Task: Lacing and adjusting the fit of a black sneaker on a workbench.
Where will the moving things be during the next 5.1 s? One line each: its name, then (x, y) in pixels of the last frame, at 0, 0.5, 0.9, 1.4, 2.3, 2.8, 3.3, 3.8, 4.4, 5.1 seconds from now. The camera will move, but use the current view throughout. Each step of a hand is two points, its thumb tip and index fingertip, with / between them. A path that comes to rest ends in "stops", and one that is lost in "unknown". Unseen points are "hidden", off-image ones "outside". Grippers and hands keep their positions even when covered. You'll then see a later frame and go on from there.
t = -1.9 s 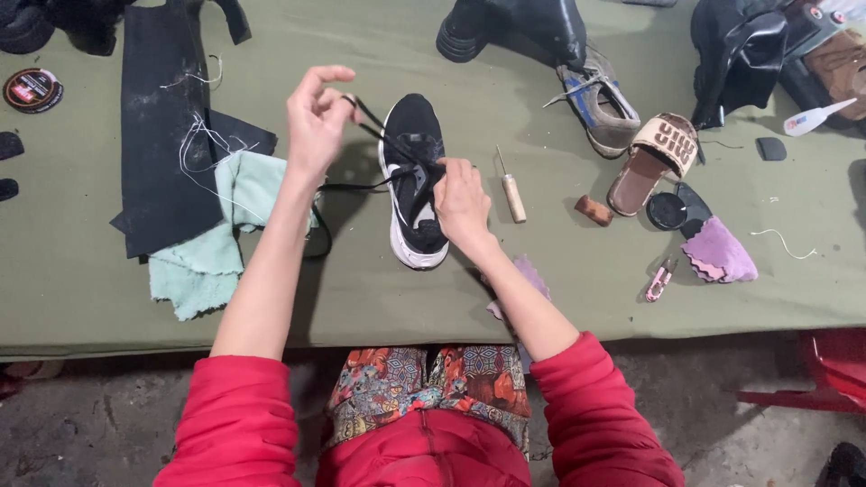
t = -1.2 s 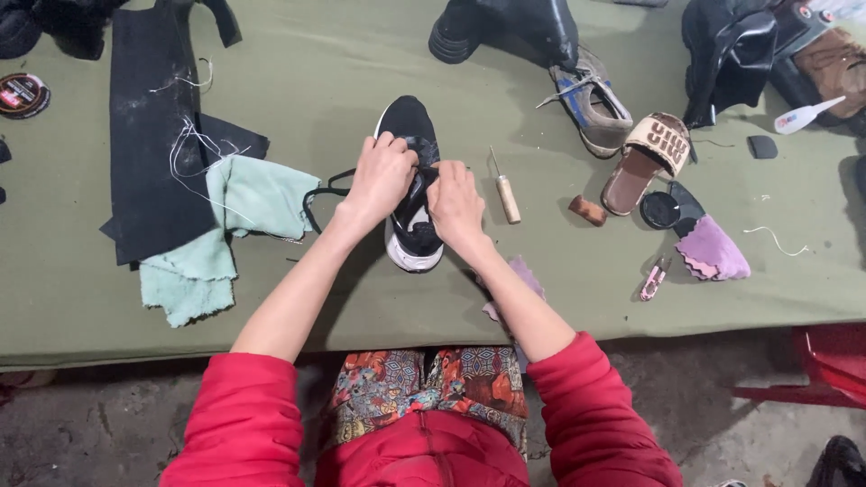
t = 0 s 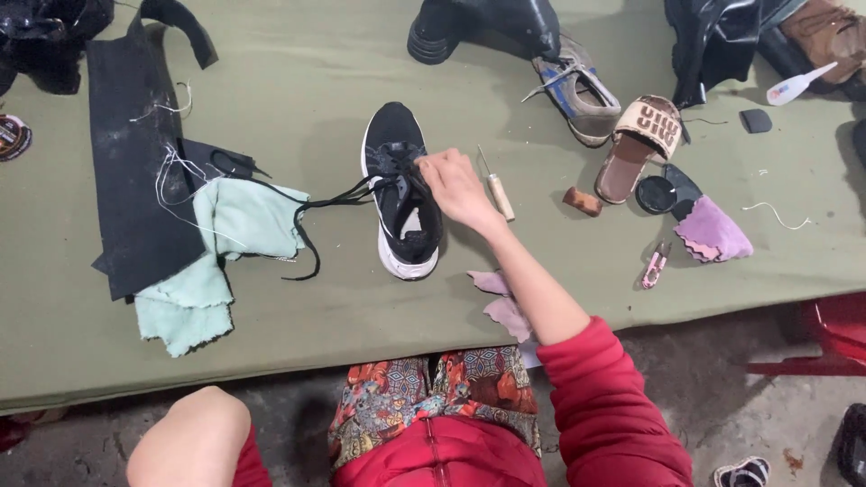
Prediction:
black shoelace: (345, 199) (336, 200) (320, 205) (333, 187) (345, 190) (369, 181) (362, 187) (370, 179) (416, 171) (380, 174)
right hand: (427, 167)/(418, 166) (406, 174)/(409, 171) (414, 170)/(414, 163) (417, 171)/(406, 164) (413, 180)/(416, 177) (433, 158)/(432, 167) (411, 184)/(426, 185) (421, 157)/(416, 146) (490, 113)/(495, 116) (423, 171)/(423, 170)

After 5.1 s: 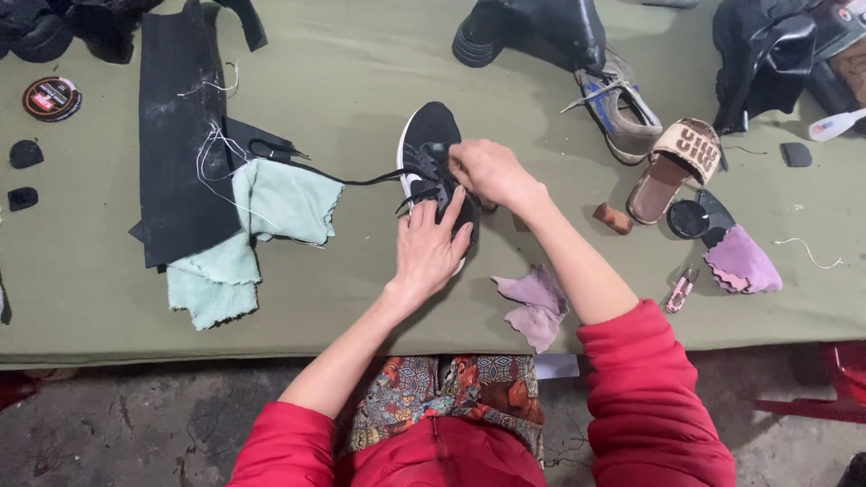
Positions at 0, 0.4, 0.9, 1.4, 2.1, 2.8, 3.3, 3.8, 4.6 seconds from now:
black shoelace: (419, 172) (451, 177) (431, 174) (441, 167) (446, 170) (448, 162) (453, 164) (430, 160) (382, 165)
left hand: (468, 227)/(461, 193) (467, 226)/(461, 189) (439, 211)/(432, 187) (438, 174)/(441, 169) (447, 175)/(444, 173) (445, 157)/(443, 159) (466, 162)/(463, 167) (420, 152)/(424, 162) (439, 169)/(435, 170)
right hand: (458, 173)/(458, 172) (565, 92)/(565, 92) (446, 192)/(462, 177) (468, 194)/(465, 172) (470, 194)/(466, 175) (467, 198)/(464, 174) stops

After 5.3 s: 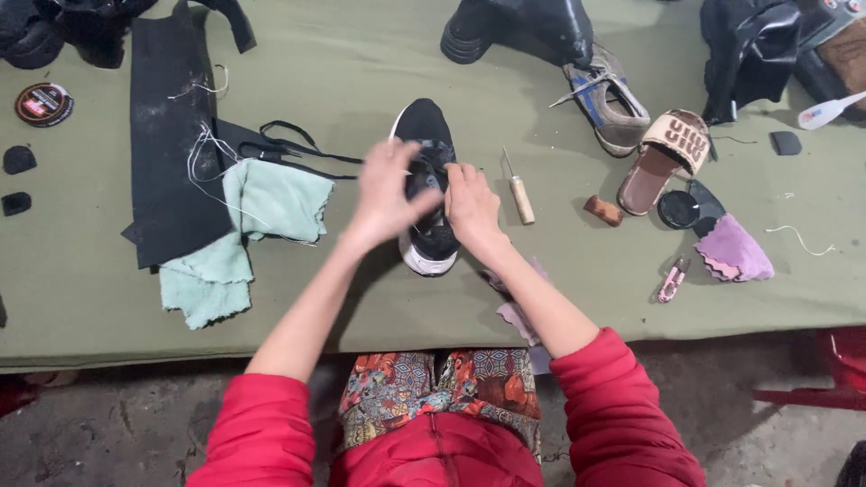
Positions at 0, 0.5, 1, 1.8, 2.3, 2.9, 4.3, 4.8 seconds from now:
black shoelace: (332, 157) (332, 157) (332, 157) (363, 159) (376, 150) (377, 152) (395, 152) (412, 153)
left hand: (439, 193)/(421, 144) (410, 207)/(408, 160) (417, 208)/(401, 182) (412, 202)/(395, 176) (410, 200)/(395, 159) (412, 198)/(400, 164) stops
right hand: (453, 188)/(446, 168) (474, 181)/(461, 165) (434, 167)/(429, 161) (424, 160)/(422, 161) (441, 141)/(431, 149) (442, 175)/(436, 171) (462, 139)/(437, 136) (507, 146)/(495, 130)

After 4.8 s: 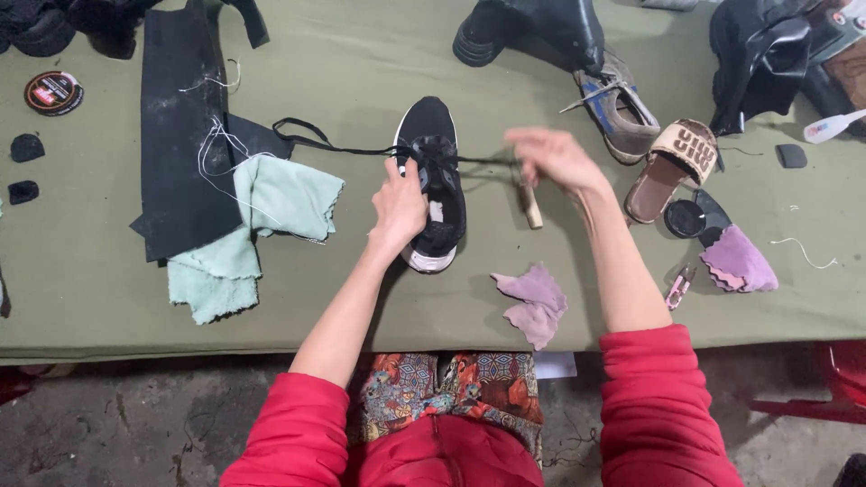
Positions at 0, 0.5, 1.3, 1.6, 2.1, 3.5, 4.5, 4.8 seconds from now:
black shoelace: (426, 154) (425, 155) (435, 159) (425, 153) (425, 153) (434, 154) (433, 147) (388, 143)
left hand: (422, 199)/(410, 166) (423, 201)/(411, 168) (423, 199)/(410, 162) (423, 199)/(410, 161) (416, 194)/(410, 164) (437, 163)/(439, 150) (425, 158)/(422, 160) (357, 116)/(362, 116)
right hand: (522, 150)/(510, 134) (479, 148)/(471, 141) (544, 149)/(550, 114) (429, 189)/(444, 162) (471, 188)/(455, 160) (457, 188)/(453, 163) (455, 190)/(457, 156) (456, 192)/(457, 157)

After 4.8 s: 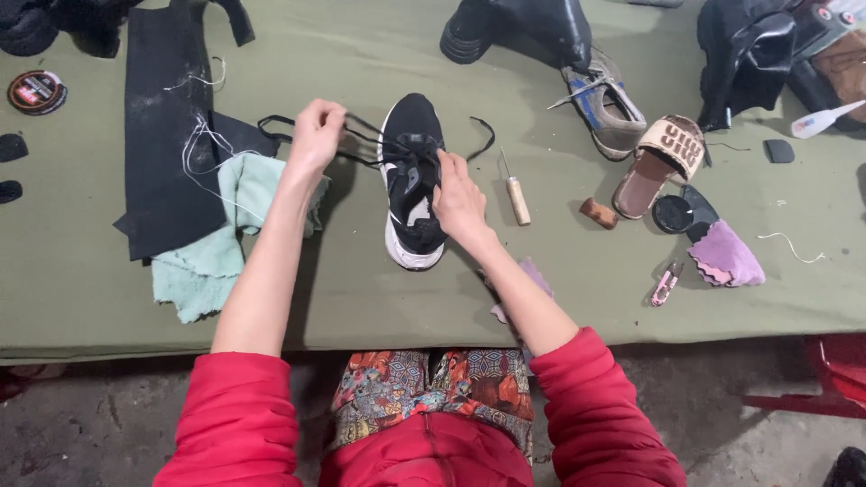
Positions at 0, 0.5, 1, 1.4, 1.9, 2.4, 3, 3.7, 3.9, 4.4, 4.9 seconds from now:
black shoelace: (372, 139) (416, 145) (362, 149) (322, 146) (329, 140) (311, 146) (322, 152) (342, 150) (346, 156) (351, 153) (393, 150)
left hand: (340, 112)/(345, 113) (409, 158)/(410, 158) (307, 130)/(305, 95) (411, 166)/(411, 162) (266, 99)/(257, 74) (415, 190)/(401, 144) (400, 187)/(398, 166) stops
right hand: (440, 188)/(440, 153) (442, 188)/(441, 153) (440, 192)/(439, 152) (441, 192)/(443, 151) (440, 193)/(445, 152) (446, 173)/(441, 152) (425, 163)/(423, 152) (415, 155)/(411, 149) (428, 127)/(425, 134) (423, 149)/(432, 156) (475, 133)/(466, 120)

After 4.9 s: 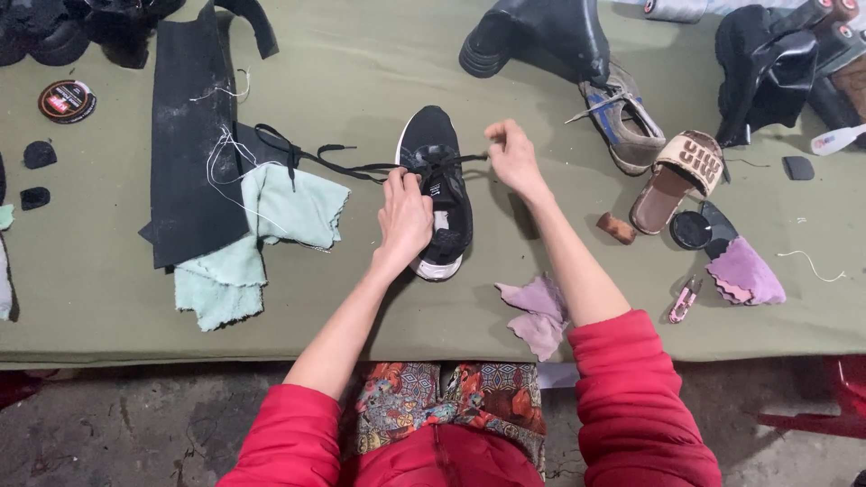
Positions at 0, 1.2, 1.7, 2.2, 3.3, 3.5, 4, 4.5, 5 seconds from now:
black shoelace: (413, 164) (449, 159) (425, 159) (423, 163) (435, 161) (435, 161) (440, 159) (431, 156) (428, 155)
left hand: (421, 202)/(418, 186) (425, 202)/(417, 181) (426, 200)/(419, 178) (426, 201)/(419, 180) (425, 204)/(419, 172) (448, 202)/(422, 172) (434, 164)/(433, 160) (430, 155)/(429, 155) (423, 140)/(425, 147)
right hand: (495, 147)/(486, 135) (510, 124)/(508, 118) (447, 170)/(446, 158) (439, 177)/(439, 167) (454, 187)/(459, 162) (468, 171)/(459, 164) (463, 179)/(456, 168) (456, 188)/(455, 167) (453, 193)/(456, 167)

